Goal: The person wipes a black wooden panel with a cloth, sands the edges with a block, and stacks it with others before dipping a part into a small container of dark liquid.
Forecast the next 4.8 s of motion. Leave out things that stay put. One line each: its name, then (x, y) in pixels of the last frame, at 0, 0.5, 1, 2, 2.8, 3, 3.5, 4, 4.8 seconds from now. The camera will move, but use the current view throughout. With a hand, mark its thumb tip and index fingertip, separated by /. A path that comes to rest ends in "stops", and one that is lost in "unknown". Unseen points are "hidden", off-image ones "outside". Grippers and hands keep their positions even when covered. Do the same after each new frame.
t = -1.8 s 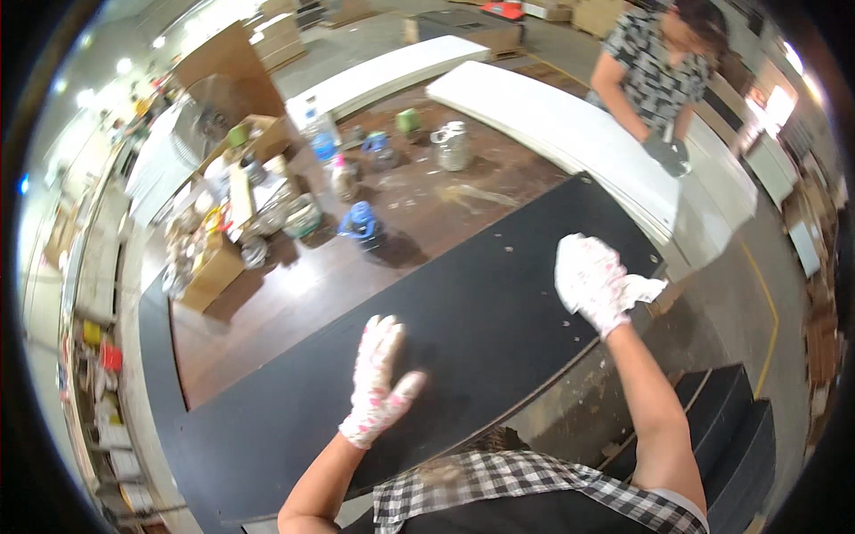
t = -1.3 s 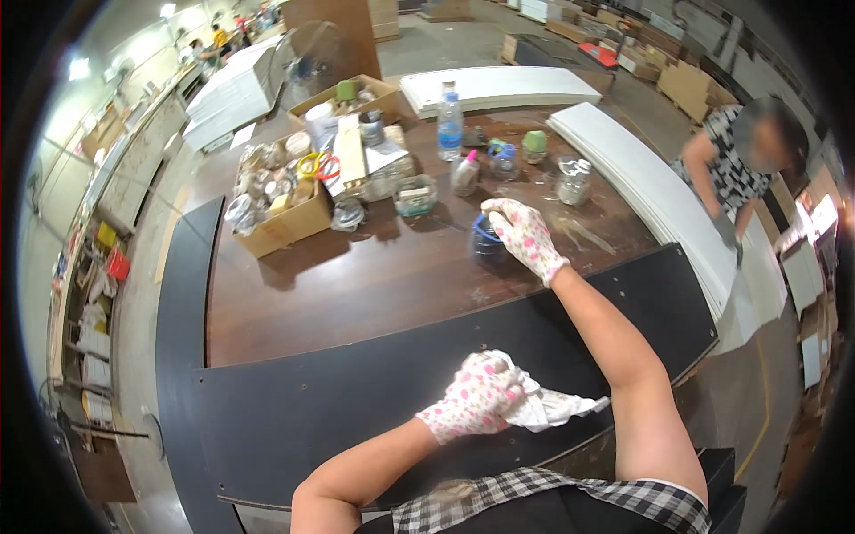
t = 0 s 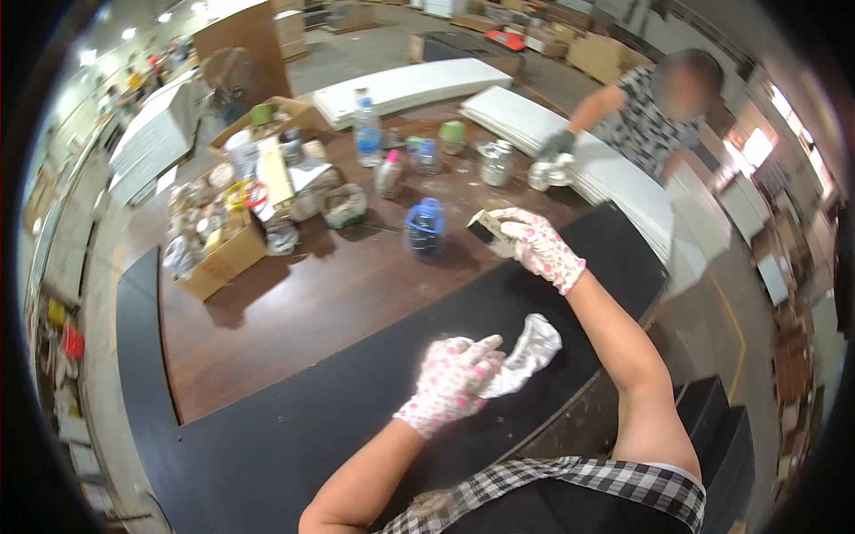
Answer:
white wiping cloth: (525, 355) (523, 362) (535, 340) (539, 321) (516, 322) (511, 322) (499, 322) (543, 373) outside
sanding block: (490, 232) (467, 272) (557, 224) (597, 201) (675, 288) (672, 288) (646, 326) (617, 365) (391, 521)
left hand: (490, 385)/(506, 361) (503, 386)/(503, 371) (526, 356)/(533, 343) (530, 335)/(533, 330) (490, 337)/(491, 326) (487, 333)/(488, 320) (470, 332)/(474, 316) (532, 390)/(543, 378) outside
right hand: (505, 227)/(491, 217) (483, 281)/(473, 271) (557, 234)/(553, 232) (605, 203)/(604, 206) (676, 290)/(672, 282) (670, 297)/(673, 288) (649, 330)/(658, 316) (626, 370)/(633, 355) (395, 530)/(384, 519)

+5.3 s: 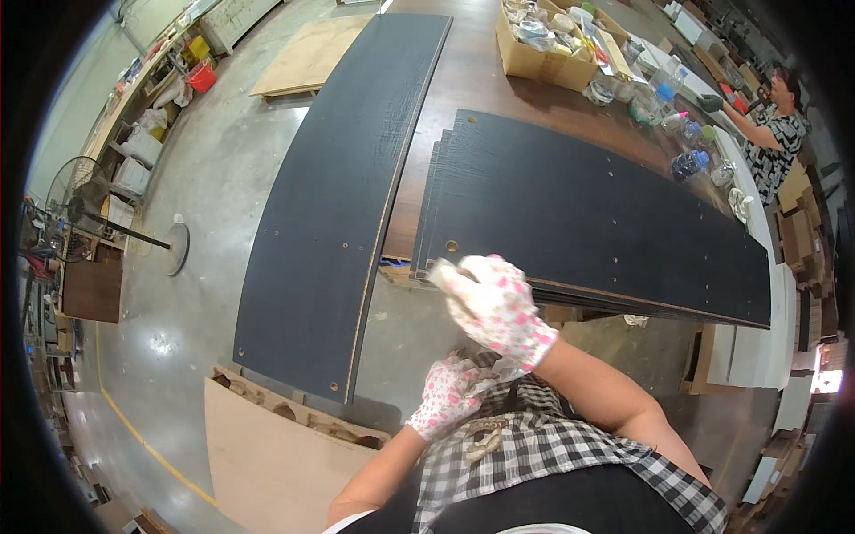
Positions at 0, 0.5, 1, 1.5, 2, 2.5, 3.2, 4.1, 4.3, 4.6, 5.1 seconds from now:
white wiping cloth: (497, 372) (506, 370) (520, 371) (551, 378) (563, 379) (597, 374) (704, 376) (755, 347) (738, 344) (675, 332) (336, 263)
sanding block: (448, 278) (518, 290) (603, 305) (647, 316) (635, 314) (723, 327) hidden (733, 397) (745, 360) (737, 275) (469, 231)
left hand: (480, 392)/(487, 380) (486, 394)/(497, 372) (502, 386)/(515, 375) (527, 389)/(544, 378) (539, 385)/(557, 375) (578, 381)/(592, 370) (696, 377)/(706, 370) (751, 345)/(759, 347) (729, 348)/(738, 337) (651, 324)/(669, 308) (294, 294)/(298, 288)
right hand: (460, 303)/(449, 279) (523, 314)/(524, 286) (597, 330)/(608, 309) (627, 333)/(640, 316) (644, 332)/(653, 326) (714, 336)/(721, 332) (740, 338)/(744, 336) (729, 402)/(737, 397) (741, 368)/(750, 360) (735, 286)/(744, 273) (490, 234)/(468, 231)

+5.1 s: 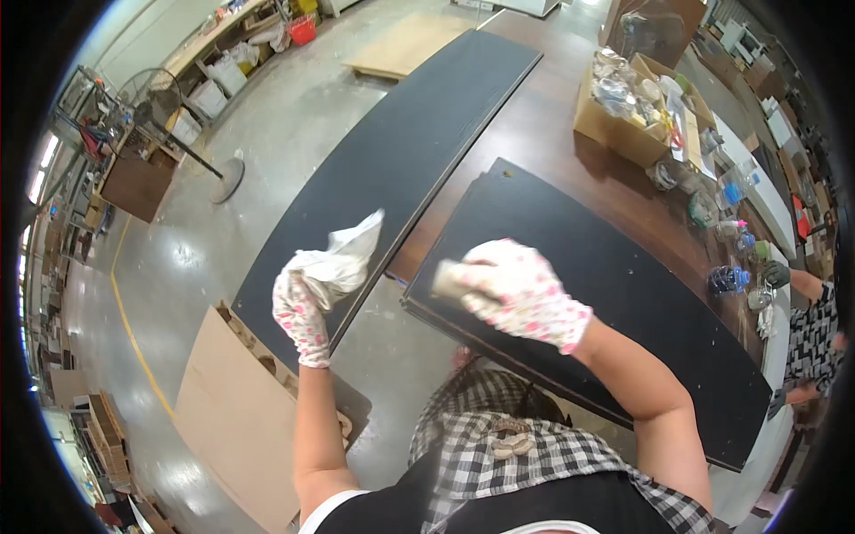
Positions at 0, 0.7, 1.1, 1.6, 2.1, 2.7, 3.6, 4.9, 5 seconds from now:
white wiping cloth: (341, 260) (388, 294) (489, 292) (500, 306) (550, 279) (577, 309) (701, 395) (768, 398) (769, 403)
sanding block: (453, 280) (473, 147) (532, 151) (589, 178) (681, 251) (688, 266) (767, 361) (752, 442) (749, 444)
left hand: (295, 274)/(302, 269) (340, 271)/(346, 266) (461, 272)/(478, 261) (471, 279)/(488, 270) (521, 278)/(525, 250) (551, 290)/(568, 285) (692, 381)/(691, 372) (765, 387)/(762, 383) (770, 392)/(767, 388)
right hand: (471, 290)/(451, 279) (499, 180)/(490, 178) (543, 189)/(542, 177) (582, 214)/(584, 210) (664, 267)/(666, 267) (676, 289)/(678, 285) (752, 361)/(749, 363) (739, 448)/(747, 445) (739, 450)/(747, 447)

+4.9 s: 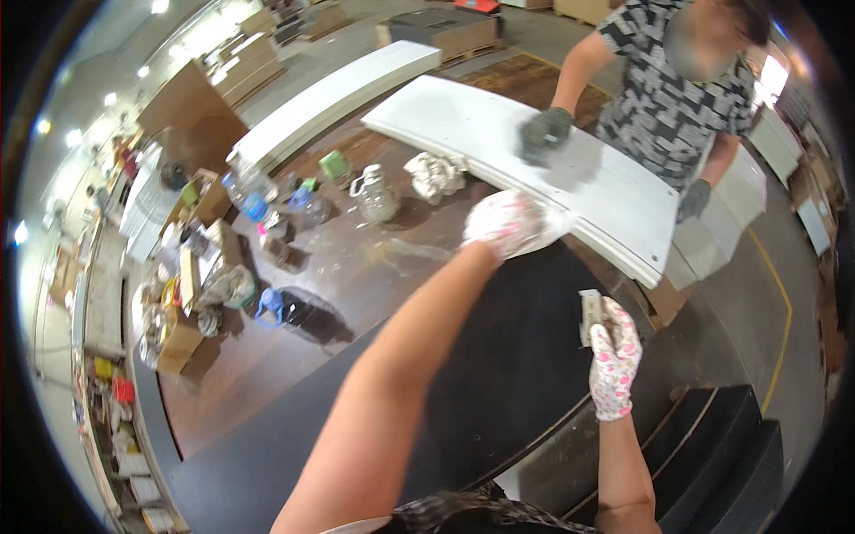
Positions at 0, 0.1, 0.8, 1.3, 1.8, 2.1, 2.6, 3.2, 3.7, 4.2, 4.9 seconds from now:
white wiping cloth: (545, 227) (559, 223) (220, 422) (156, 431) (212, 410) (228, 407) (228, 411) stops
sanding block: (590, 316) (593, 317) (630, 288) (284, 358) (221, 287) (230, 290) (223, 295) stops
small container of dark liquid: (210, 320) (210, 320) (210, 320) (210, 320) (210, 320) (210, 320) (214, 314) (193, 345) (189, 358) (178, 374) (175, 384)
clear plastic wrap: (208, 318) (208, 318) (208, 318) (208, 318) (208, 318) (208, 318) (211, 312) (191, 344) (187, 357) (176, 372) (173, 383)
left hand: (529, 222)/(523, 221) (547, 208)/(542, 208) (213, 412)/(213, 407) (162, 415)/(159, 410) (224, 387)/(226, 389) (237, 386)/(234, 377) (235, 383)/(233, 376) (209, 367)/(205, 356) (197, 366)/(197, 350) (196, 380)/(195, 352) (205, 375)/(190, 346)
right hand: (591, 331)/(605, 304) (599, 329)/(610, 303) (636, 292)/(642, 272) (330, 345)/(324, 316) (253, 270)/(250, 259) (262, 269)/(259, 262) (215, 325)/(223, 295) (210, 352)/(206, 316) (206, 363)/(195, 331) (200, 376)/(178, 346) (190, 384)/(174, 379)

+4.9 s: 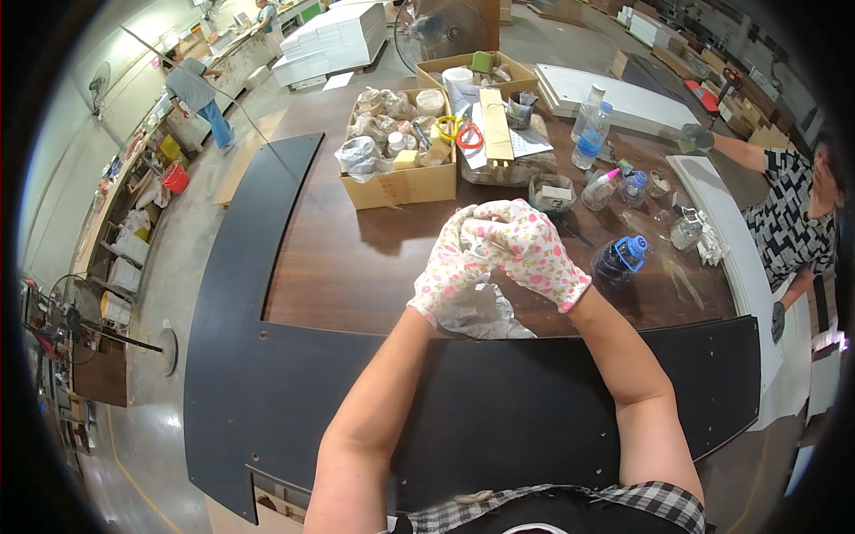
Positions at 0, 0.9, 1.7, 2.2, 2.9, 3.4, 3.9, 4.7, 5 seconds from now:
small container of dark liquid: (478, 240) (479, 249) (494, 241) (453, 225) (444, 211) (446, 232) (509, 268) (479, 407) (497, 418)
clear plastic wrap: (477, 236) (478, 245) (493, 237) (452, 220) (442, 207) (446, 228) (509, 264) (493, 418) (512, 429)
white fabric tie strip: hidden hidden (504, 210) (496, 200) (508, 200) hidden hidden (528, 326) (520, 314)
left hand: (504, 256)/(485, 207) (502, 267)/(490, 227) (498, 262)/(486, 209) (455, 237)/(451, 197) (436, 223)/(438, 182) (443, 225)/(428, 198) (507, 293)/(494, 233) (467, 433)/(481, 371) (477, 446)/(501, 390)
right hand: (485, 252)/(469, 230) (485, 261)/(472, 252) (532, 194)/(525, 190) (542, 173)/(543, 171) (556, 172)/(555, 170) (457, 252)/(460, 201) (527, 288)/(529, 265) (558, 341)/(537, 310) (532, 319)/(505, 300)

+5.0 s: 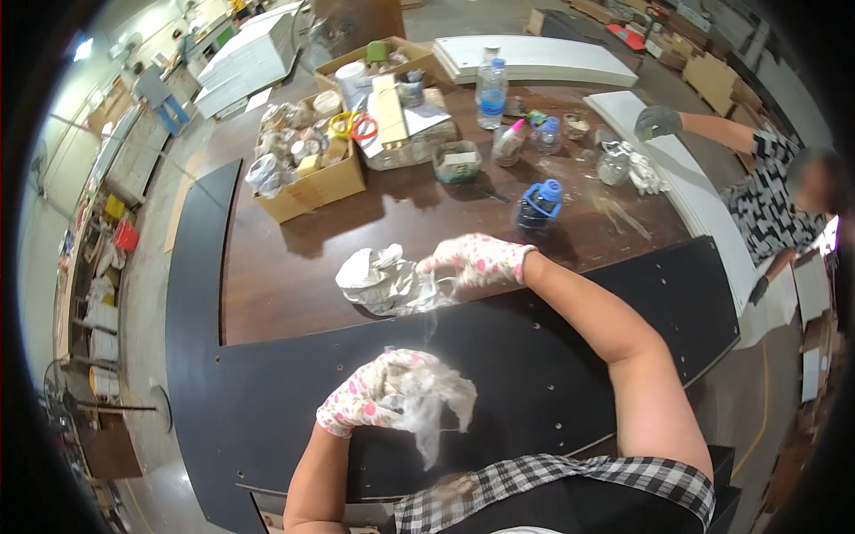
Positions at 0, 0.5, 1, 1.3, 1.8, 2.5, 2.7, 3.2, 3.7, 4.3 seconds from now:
small container of dark liquid: (418, 390) (342, 386) (403, 394) (414, 396) (428, 381) (414, 459) (413, 468) (414, 470) (410, 477) (422, 460)
clear plastic wrap: (434, 398) (349, 396) (417, 404) (426, 406) (443, 385) (429, 459) (427, 468) (427, 467) (425, 470) (437, 455)
white fabric tie strip: (442, 284) (449, 265) (412, 186) stops
thin dark metal blade: (496, 194) (496, 194) (496, 194) (496, 194) (496, 194) (496, 194) (471, 247) hidden hidden (468, 205)
left hand: (409, 420)/(428, 362) (359, 357)/(362, 329) (383, 414)/(418, 368) (391, 427)/(416, 372) (423, 422)/(420, 360) (430, 494)/(385, 436) (432, 502)/(382, 446) (436, 497)/(387, 447) (431, 505)/(389, 455) (439, 484)/(395, 436)
right hand: (451, 286)/(418, 275) (444, 242)/(441, 241) (473, 165)/(475, 163) (486, 192)/(487, 191) (480, 206)/(478, 201) (477, 222)/(480, 215) (464, 235)/(475, 222) (471, 232)/(477, 222) (479, 225)/(480, 210) (483, 204)/(479, 199)

